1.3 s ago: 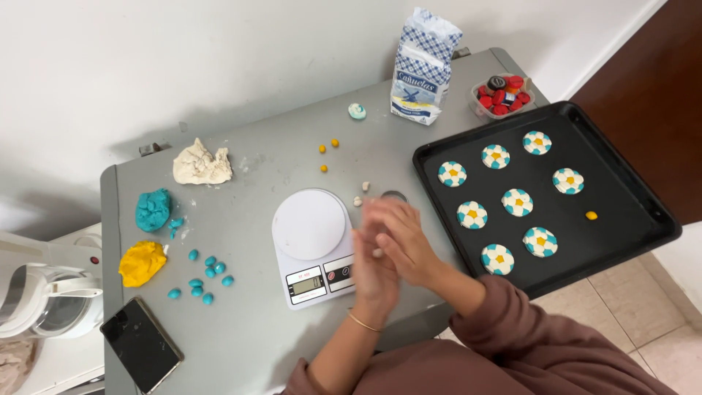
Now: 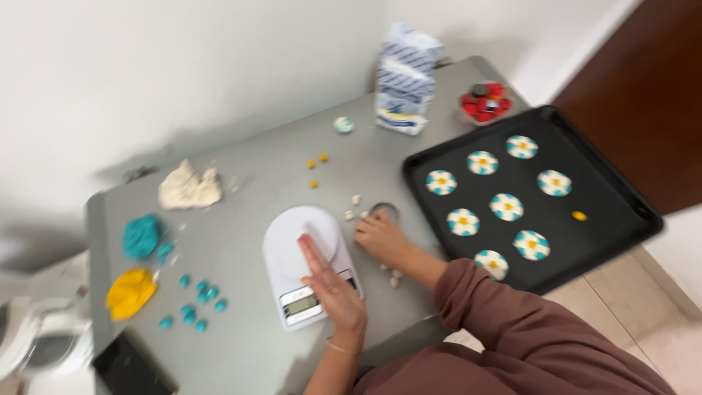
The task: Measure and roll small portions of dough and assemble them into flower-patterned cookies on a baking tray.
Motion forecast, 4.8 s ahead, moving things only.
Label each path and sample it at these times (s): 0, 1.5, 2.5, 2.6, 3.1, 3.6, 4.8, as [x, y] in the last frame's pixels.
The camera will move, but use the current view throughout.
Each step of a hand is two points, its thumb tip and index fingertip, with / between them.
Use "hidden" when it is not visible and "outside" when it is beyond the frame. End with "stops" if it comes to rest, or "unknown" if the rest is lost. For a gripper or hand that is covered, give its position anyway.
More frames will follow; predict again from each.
left hand: [302, 279]/[300, 238] [342, 247]/[358, 223] [360, 320]/[349, 258] [353, 342]/[332, 264] [332, 326]/[328, 235] [312, 254]/[312, 221] [361, 247]/[376, 201]
right hand: [363, 241]/[360, 240] [360, 207]/[353, 183] [368, 326]/[340, 251] [381, 356]/[331, 284] [358, 356]/[323, 284] [355, 222]/[352, 215] [381, 327]/[358, 235]

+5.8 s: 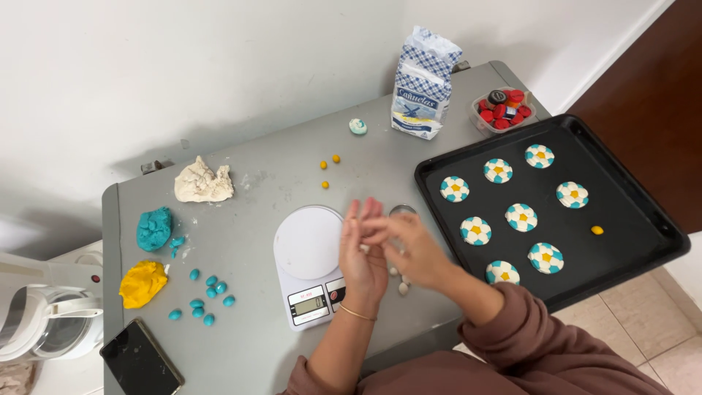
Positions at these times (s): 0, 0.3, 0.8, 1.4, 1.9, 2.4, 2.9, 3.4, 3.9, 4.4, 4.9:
hand-sized chunk of white dough: hidden hidden hidden hidden hidden hidden [219, 162] [217, 318] [265, 298] [270, 306] [287, 307]
small white dough piece: hidden hidden hidden hidden hidden hidden hidden hidden [293, 291] [309, 264] [309, 264]
left hand: [349, 221]/[356, 201] [394, 338]/[355, 245] [385, 255]/[410, 232] [271, 285]/[301, 235] outside/[200, 378] [186, 376]/[198, 358] [179, 346]/[194, 329] [210, 312]/[234, 293] [265, 300]/[274, 291] [258, 306]/[272, 287] [290, 304]/[291, 288]
right hand: [382, 241]/[368, 220] [395, 328]/[369, 238] [395, 344]/[385, 254] [425, 237]/[423, 213] [253, 222]/[262, 212] [233, 191]/[217, 167] [212, 166]/[211, 158] [224, 331]/[208, 309] [298, 298]/[293, 287] [333, 236]/[331, 221] [305, 307]/[288, 297]

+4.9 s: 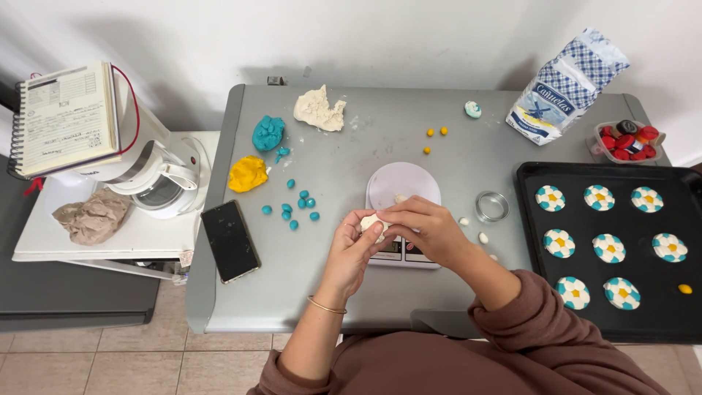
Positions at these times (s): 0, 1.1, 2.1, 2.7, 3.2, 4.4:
hand-sized chunk of white dough: [373, 226] [329, 214] [338, 215] [346, 217] [335, 208] [356, 214]
small white dough piece: [400, 200] [449, 185] hidden [448, 182] stops
small white dough piece: hidden hidden [411, 186] [392, 171] [399, 169] [432, 157]
left hand: [376, 224]/[378, 213] [322, 207]/[337, 202] [337, 206]/[346, 207] [341, 213]/[352, 205] [331, 204]/[345, 198] [355, 207]/[362, 205]
right hand: [390, 232]/[383, 215] [445, 185]/[452, 181] [416, 188]/[410, 180] [407, 205]/[407, 185] [402, 178]/[404, 160] [372, 216]/[373, 208]

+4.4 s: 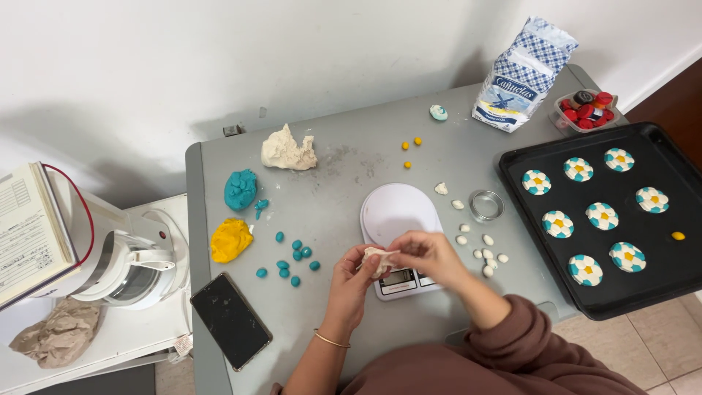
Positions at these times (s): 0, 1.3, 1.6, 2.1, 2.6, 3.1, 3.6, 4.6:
hand-sized chunk of white dough: [377, 260] [385, 253] [384, 258] [362, 254] [357, 256] [363, 251] [373, 245] [347, 249]
small white dough piece: hidden [406, 218] [406, 218] [406, 218] [442, 179] [455, 177] stops
small white dough piece: hidden hidden hidden [423, 207] [412, 211] [402, 214] [402, 218] [401, 226]
left hand: [375, 254]/[380, 249] [380, 250]/[384, 245] [382, 251]/[386, 245] [351, 241]/[366, 243] [358, 245]/[358, 249] [358, 252]/[365, 239] [377, 245]/[375, 233] [346, 247]/[350, 236]
right hand: [394, 257]/[391, 248] [395, 260]/[378, 235] [395, 265]/[381, 246] [432, 202]/[428, 198] [442, 186]/[444, 177] [411, 218]/[400, 206] [390, 253]/[382, 236] [431, 201]/[425, 178]

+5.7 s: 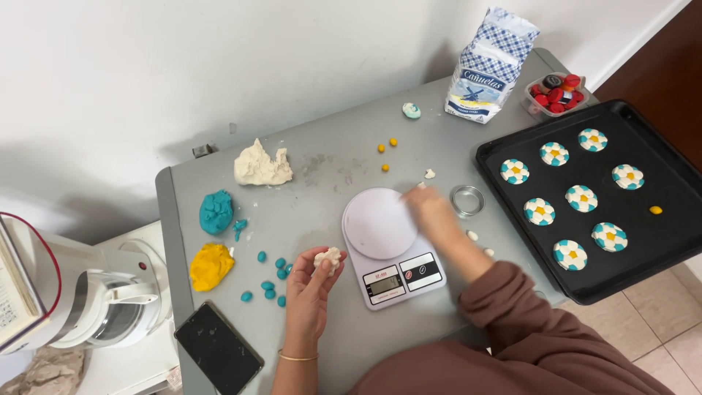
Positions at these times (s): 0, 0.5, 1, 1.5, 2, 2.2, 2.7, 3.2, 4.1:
hand-sized chunk of white dough: [327, 259] [361, 260] [345, 262] [346, 264] [366, 253] [356, 253] [348, 254] [382, 260] [346, 260]
small white dough piece: [408, 197] [442, 181] stops
small white dough piece: hidden hidden [393, 228] [377, 221] [377, 221] [377, 221] [405, 224] [414, 222] [431, 219]
left hand: [326, 260]/[327, 250] [359, 259]/[358, 247] [342, 260]/[346, 251] [340, 266]/[341, 251] [368, 259]/[365, 244] [356, 256]/[355, 243] [344, 256]/[346, 243] [379, 263]/[378, 251] [340, 260]/[343, 252]
right hand: [416, 206]/[406, 198] [376, 263]/[366, 238] [398, 227]/[390, 222] [404, 212]/[404, 194] [378, 259]/[370, 240] [381, 225]/[378, 208] [407, 231]/[405, 221] [409, 267]/[403, 237] [398, 229]/[391, 212]

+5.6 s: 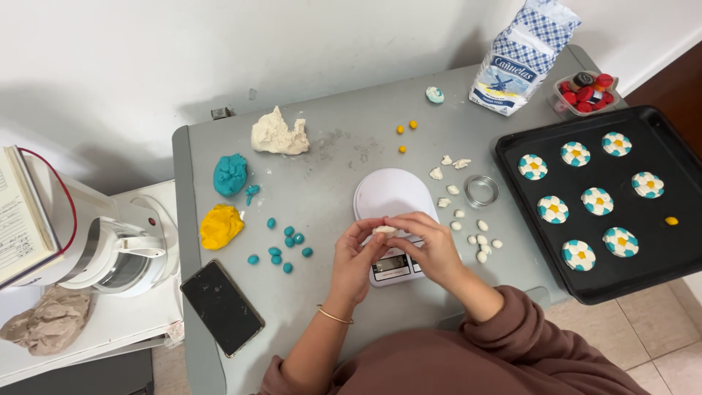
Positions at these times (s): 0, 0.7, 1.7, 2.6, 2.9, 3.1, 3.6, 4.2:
hand-sized chunk of white dough: [384, 232] [363, 230] [365, 232] [384, 241] [367, 230] [366, 231] [341, 224] [354, 224]
small white dough piece: hidden [396, 205] [424, 194] [501, 217] [501, 217] [501, 217] [501, 217] hidden
small white dough piece: hidden hidden hidden [411, 240] [395, 199] [387, 200] [387, 200] hidden
left hand: [382, 234]/[383, 221] [354, 232]/[358, 226] [357, 235]/[360, 226] [389, 240]/[388, 239] [363, 233]/[368, 226] [360, 233]/[366, 223] [340, 228]/[336, 221] [344, 224]/[355, 211]
right hand: [392, 241]/[387, 218] [407, 213]/[398, 200] [420, 202]/[419, 190] [404, 246]/[398, 236] [402, 209]/[395, 193] [408, 204]/[401, 184] [418, 192]/[417, 177] [466, 178]/[467, 172]

